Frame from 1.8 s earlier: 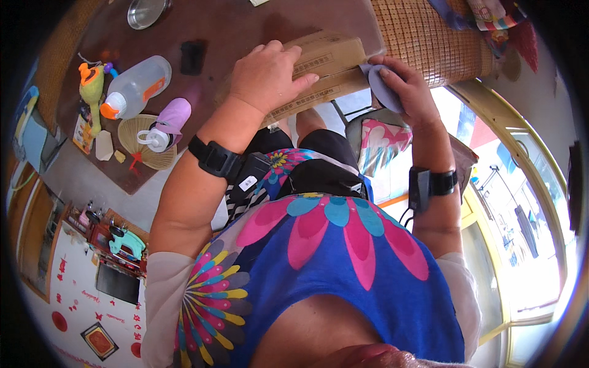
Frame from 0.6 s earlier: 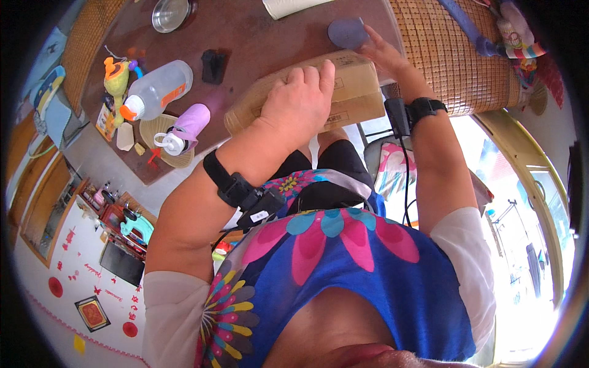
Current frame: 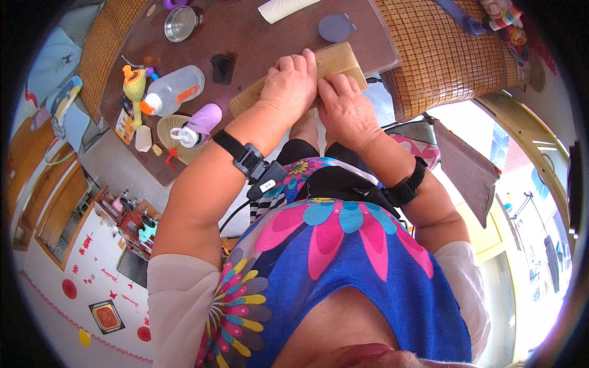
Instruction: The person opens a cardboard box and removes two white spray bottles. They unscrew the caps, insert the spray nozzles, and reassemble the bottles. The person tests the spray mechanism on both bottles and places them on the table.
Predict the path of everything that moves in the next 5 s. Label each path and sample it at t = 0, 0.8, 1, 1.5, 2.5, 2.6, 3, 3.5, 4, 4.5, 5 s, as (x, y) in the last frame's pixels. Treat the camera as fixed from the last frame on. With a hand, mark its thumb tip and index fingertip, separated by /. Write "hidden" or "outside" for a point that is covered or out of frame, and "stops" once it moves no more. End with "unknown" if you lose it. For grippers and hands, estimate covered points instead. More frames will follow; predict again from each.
brown cardboard box: (308, 81) (295, 85) (297, 84) (292, 91) (295, 91) (295, 92) (296, 96) (300, 91) stops
left hand: (303, 77)/(302, 51) (256, 75)/(247, 74) (251, 83)/(246, 71) (254, 136)/(252, 105) (263, 126)/(260, 106) (262, 130)/(257, 114) (266, 135)/(255, 115) (269, 136)/(259, 115) (267, 133)/(258, 113) (267, 123)/(256, 108) (248, 121)/(244, 106)
right hand: (324, 105)/(316, 82) (321, 108)/(322, 95) (322, 104)/(320, 90) (273, 116)/(269, 108) (280, 119)/(270, 107) (284, 110)/(276, 98) (272, 101)/(272, 97) (265, 105)/(264, 101) (267, 101)/(265, 97) (265, 98)/(255, 84) (271, 94)/(257, 72)

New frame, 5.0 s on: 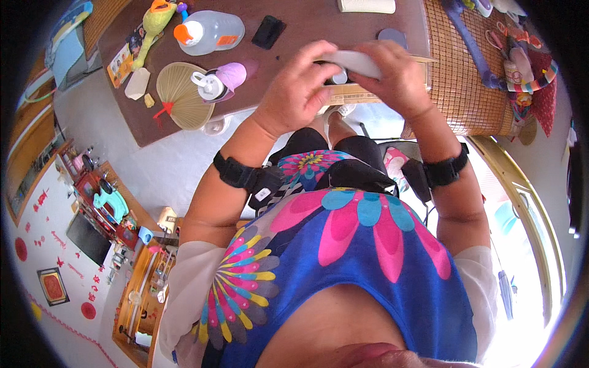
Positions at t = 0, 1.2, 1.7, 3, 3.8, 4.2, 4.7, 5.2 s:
white trigger spray nozzle with tube: (354, 63) (520, 216) (499, 202) (398, 64) (386, 38) (424, 32) (461, 52) (439, 53)
white bottle with blue label: hidden (327, 60) (327, 60) (341, 76) (351, 53) (380, 47) (355, 37) (329, 53)
small white bottle cap: hidden hidden hidden hidden (444, 93) (364, 54) (224, 35) (213, 89)
left hand: (325, 87)/(333, 70) (329, 69)/(314, 56) (326, 65)/(314, 53) (333, 76)/(308, 65) (440, 117)/(479, 86) unknown
right hand: (357, 72)/(361, 47) (517, 240)/(521, 198) (494, 217)/(501, 192) (387, 70)/(372, 65) (380, 49)/(352, 45) (420, 47)/(362, 24) (432, 55)/(393, 12) (406, 54)/(375, 22)

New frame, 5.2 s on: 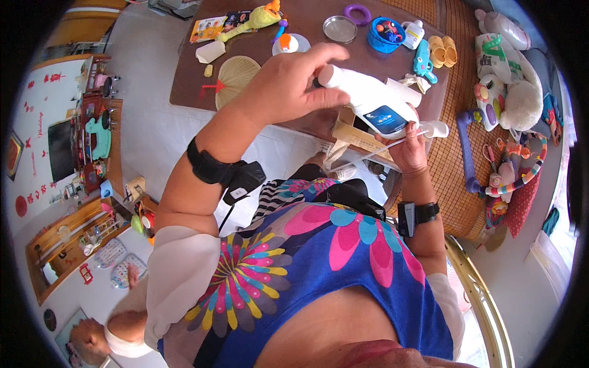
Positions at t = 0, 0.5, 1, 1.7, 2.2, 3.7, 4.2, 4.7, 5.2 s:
white trigger spray nozzle with tube: (433, 130) (432, 123) (433, 121) (434, 136) (438, 145) (416, 136) (436, 135) (428, 124) (403, 130)
white bottle with blue label: (373, 103) (377, 102) (379, 102) (394, 116) (410, 146) (384, 147) (423, 146) (413, 138) (352, 154)
small white bottle cap: (329, 75) (328, 75) (326, 71) (313, 75) (316, 111) (327, 96) stops
left hand: (347, 88)/(329, 76) (332, 83)/(335, 65) (339, 80)/(326, 73) (304, 72)/(321, 84) (313, 110)/(317, 111) (298, 127)/(304, 127) (223, 140)/(224, 139) (215, 144)/(216, 140) (343, 161)/(339, 118)
right hand: (414, 122)/(404, 101) (413, 116)/(401, 99) (414, 117)/(404, 100) (424, 131)/(407, 117) (435, 149)/(416, 132) (410, 153)/(396, 137) (434, 150)/(418, 135) (427, 142)/(407, 127) (387, 142)/(380, 127)

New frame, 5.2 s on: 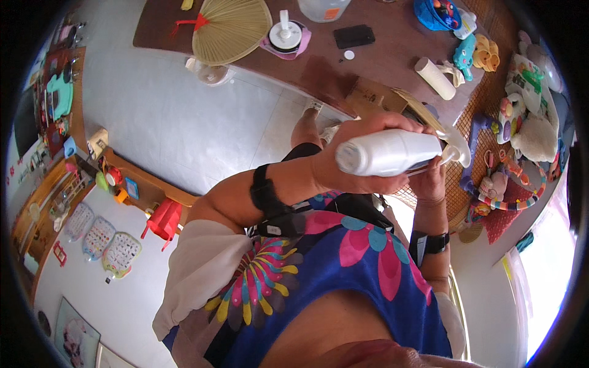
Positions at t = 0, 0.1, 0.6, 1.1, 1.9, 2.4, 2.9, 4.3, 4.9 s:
white trigger spray nozzle with tube: (456, 147) (458, 135) (496, 175) (487, 174) (475, 150) (471, 147) (471, 145) (375, 64) (367, 63)
white bottle with blue label: (388, 153) (353, 145) (316, 80) (320, 81) (315, 94) (330, 95) (338, 94) (357, 84) (362, 89)
left hand: (401, 186)/(416, 128) (368, 164)/(384, 117) (326, 88)/(324, 65) (320, 88)/(326, 65) (318, 75)/(329, 60) (330, 96)/(342, 75) (330, 69)/(337, 60) (355, 102)/(359, 74) (362, 103)/(370, 80)
right hand: (439, 157)/(424, 126) (436, 158)/(420, 125) (478, 185)/(468, 154) (468, 177)/(460, 156) (453, 161)/(441, 147) (445, 155)/(434, 147) (446, 154)/(435, 144) (377, 98)/(380, 98) (370, 94)/(375, 96)

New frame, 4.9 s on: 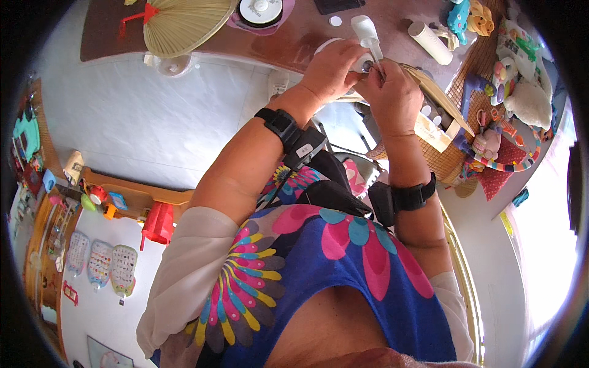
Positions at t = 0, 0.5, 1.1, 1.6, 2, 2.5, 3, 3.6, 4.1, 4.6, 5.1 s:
white trigger spray nozzle with tube: (365, 32) (354, 31) (358, 32) (361, 29) (379, 19) (373, 12) (459, 30) (509, 39) (488, 46) (410, 73) (376, 65)
left hand: (358, 76)/(366, 51) (357, 74)/(368, 49) (357, 71)/(369, 51) (355, 71)/(368, 51) (356, 72)/(368, 51) (351, 25)/(361, 21) outside unknown
right hand: (371, 69)/(377, 71) (369, 66)/(378, 70) (370, 65)/(378, 67) (370, 65)/(380, 68) (383, 56)/(387, 57) (379, 50)/(383, 46) (395, 76)/(383, 72) (403, 58)/(383, 59) (387, 60)/(372, 60) (398, 101)/(415, 64) (370, 80)/(383, 59)

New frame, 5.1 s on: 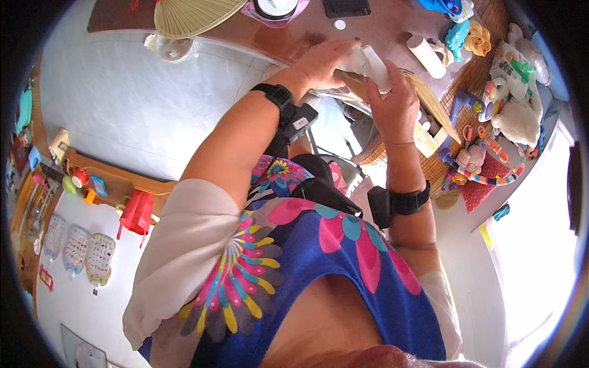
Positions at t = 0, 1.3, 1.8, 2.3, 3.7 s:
white trigger spray nozzle with tube: (375, 68) (540, 276) (534, 313) (516, 341) hidden
white bottle with blue label: (352, 63) (490, 226) (489, 274) (466, 310) (467, 334)
left hand: (343, 77)/(361, 44) (448, 223)/(484, 193) (470, 264)/(505, 245) (458, 298)/(488, 279) (465, 316)/(493, 300)
right hand: (368, 81)/(382, 64) (514, 292)/(546, 264) (520, 328)/(542, 296) (493, 356)/(533, 323) unknown

